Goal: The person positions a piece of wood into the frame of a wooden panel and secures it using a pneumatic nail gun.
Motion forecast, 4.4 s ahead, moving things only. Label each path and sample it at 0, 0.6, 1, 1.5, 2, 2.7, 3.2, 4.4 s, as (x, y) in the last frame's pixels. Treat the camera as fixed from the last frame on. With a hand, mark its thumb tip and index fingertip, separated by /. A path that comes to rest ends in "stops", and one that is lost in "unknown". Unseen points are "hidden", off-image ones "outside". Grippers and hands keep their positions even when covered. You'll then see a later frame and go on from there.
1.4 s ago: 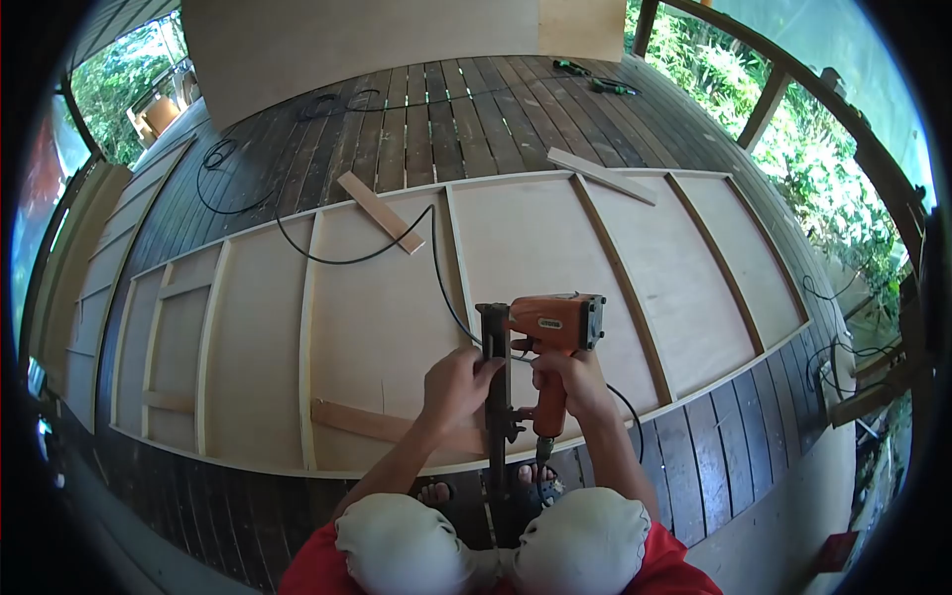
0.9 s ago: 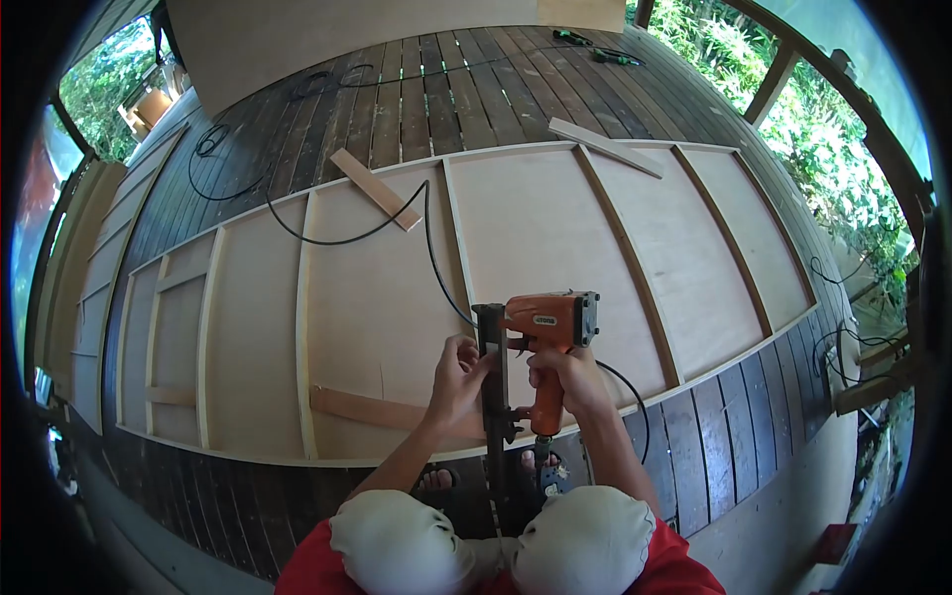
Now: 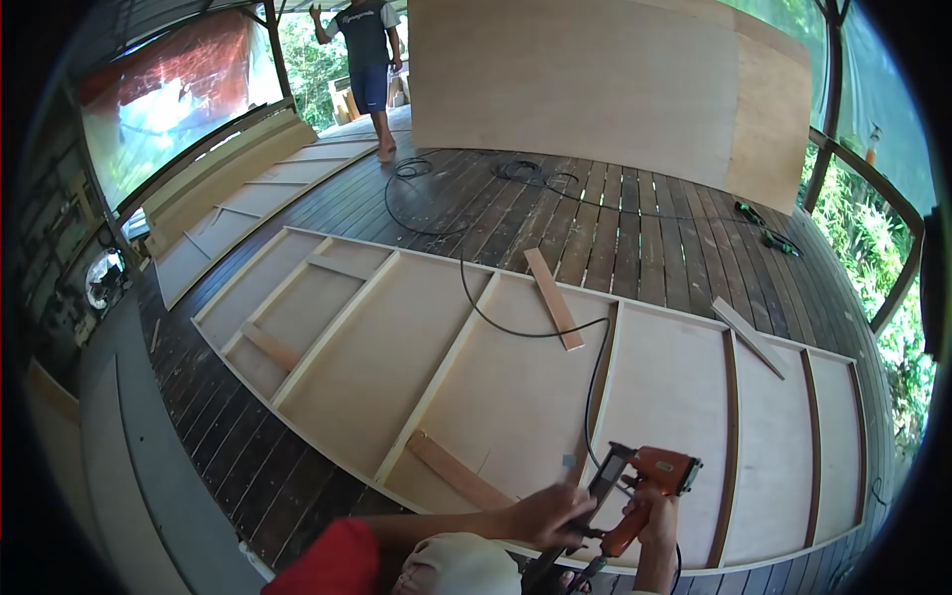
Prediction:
orange pneumatic nail gun: (640, 492) (652, 491) (646, 492) (660, 495) (648, 493) (783, 578) hidden (656, 548)
black air hose: (605, 339) (603, 364) (586, 360) (589, 359) (588, 362) (622, 397) (687, 431) (668, 362)
left hand: (571, 538)/(587, 502) (513, 562)/(543, 562) (536, 553)/(578, 553) (526, 553)/(544, 552) (568, 535)/(594, 544) (666, 560)/(693, 568) (615, 576)/(643, 576) (558, 485)/(559, 482)
right hand: (642, 492)/(641, 470) (658, 485)/(658, 467) (648, 492)/(646, 470) (667, 493)/(667, 475) (645, 496)/(643, 478) (781, 581)/(796, 569) unknown

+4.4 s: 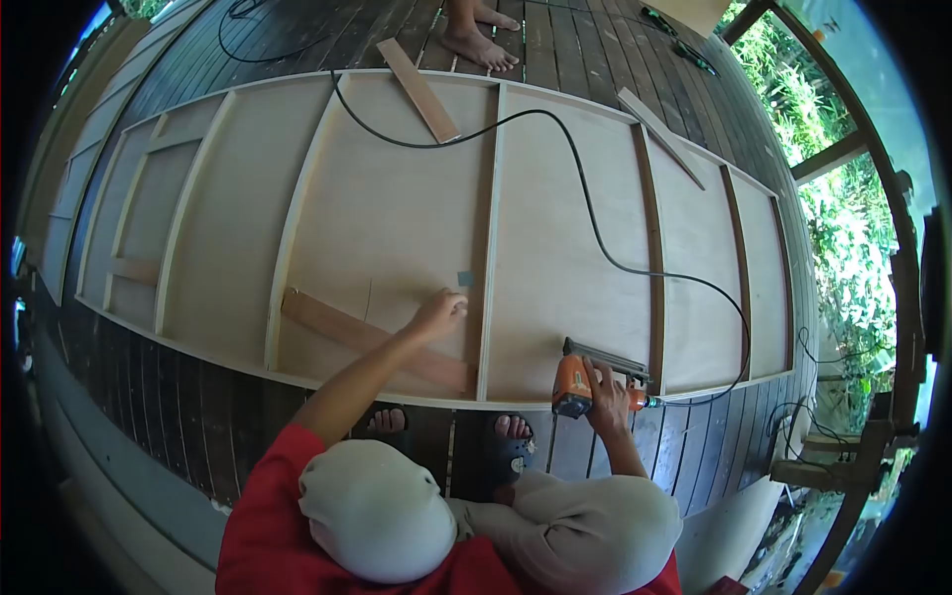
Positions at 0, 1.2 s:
black air hose: (574, 153) (624, 278)
right hand: (588, 392)/(589, 361) (618, 366)/(622, 342)

